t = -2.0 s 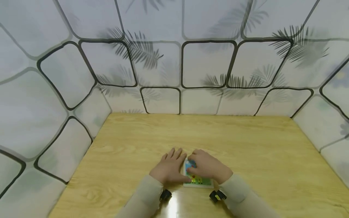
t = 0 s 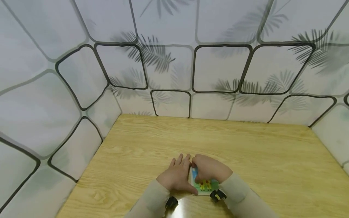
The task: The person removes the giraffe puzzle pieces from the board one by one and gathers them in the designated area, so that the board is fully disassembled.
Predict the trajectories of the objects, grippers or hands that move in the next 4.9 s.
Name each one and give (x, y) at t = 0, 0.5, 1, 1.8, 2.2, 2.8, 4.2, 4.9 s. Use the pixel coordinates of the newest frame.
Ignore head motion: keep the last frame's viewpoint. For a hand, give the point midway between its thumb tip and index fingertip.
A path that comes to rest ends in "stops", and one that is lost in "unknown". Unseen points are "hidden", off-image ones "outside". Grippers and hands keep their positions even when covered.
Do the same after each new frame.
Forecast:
square wooden puzzle board: (205, 181) (205, 181) (205, 182) (205, 174) stops
right hand: (194, 175) (194, 176) (195, 177) (194, 171) (194, 171) (195, 170) (196, 169) (197, 167)

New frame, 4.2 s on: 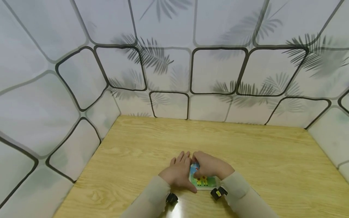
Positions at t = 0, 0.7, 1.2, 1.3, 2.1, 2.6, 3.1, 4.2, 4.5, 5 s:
blue puzzle piece with white cloud: (195, 167) (195, 167) (197, 164) (197, 164) (198, 164) (198, 163) (215, 161) hidden hidden hidden
right hand: (194, 170) (194, 168) (194, 167) (194, 167) (193, 166) (194, 164) (215, 158) (198, 165) stops

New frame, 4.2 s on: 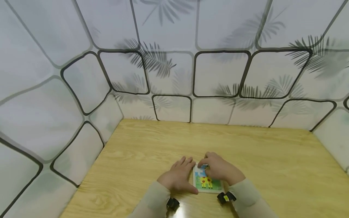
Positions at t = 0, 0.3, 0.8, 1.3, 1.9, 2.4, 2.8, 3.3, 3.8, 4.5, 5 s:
blue puzzle piece with giraffe head: (205, 168) (205, 168) (206, 169) (207, 166) (218, 164) (245, 173) (246, 173) stops
right hand: (202, 169) (204, 169) (204, 170) (206, 167) (218, 161) (245, 171) unknown

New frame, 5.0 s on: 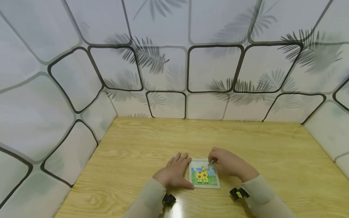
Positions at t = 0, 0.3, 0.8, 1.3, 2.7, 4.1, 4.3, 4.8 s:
blue puzzle piece with red sun: (211, 163) (230, 153) (256, 168) stops
blue and green puzzle piece with yellow tab: (196, 172) (196, 172) (196, 172) (196, 172) (195, 171) (223, 177) (223, 178) hidden
right hand: (211, 162) (228, 152) (254, 164) (243, 159) (194, 171) (225, 176) (225, 176) (202, 172)

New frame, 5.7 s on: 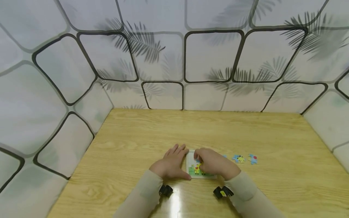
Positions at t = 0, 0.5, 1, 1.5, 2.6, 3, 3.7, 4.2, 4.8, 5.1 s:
puzzle piece with yellow giraffe neck: (198, 162) (200, 162) (216, 156) (237, 170) hidden hidden hidden hidden (234, 173) (234, 173)
light blue puzzle piece: (209, 164) (209, 164) (209, 164) (209, 164) (209, 164) (208, 162) (209, 165) (208, 165) (223, 162) (249, 169)
right hand: (199, 164) (199, 164) (214, 153) (235, 166) (206, 161) (208, 163) (210, 164) (210, 167) (223, 166) (248, 169)

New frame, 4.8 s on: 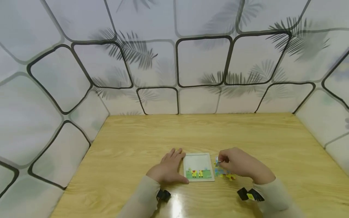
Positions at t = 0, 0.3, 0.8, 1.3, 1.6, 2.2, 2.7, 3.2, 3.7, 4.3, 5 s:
light blue puzzle piece: (218, 163) (244, 169) (249, 172) stops
green corner puzzle piece: (189, 174) (189, 174) (189, 174) (189, 174) (189, 174) (189, 174) (189, 174) (212, 180) (228, 187) stops
right hand: (219, 167) (243, 169) (250, 171) unknown

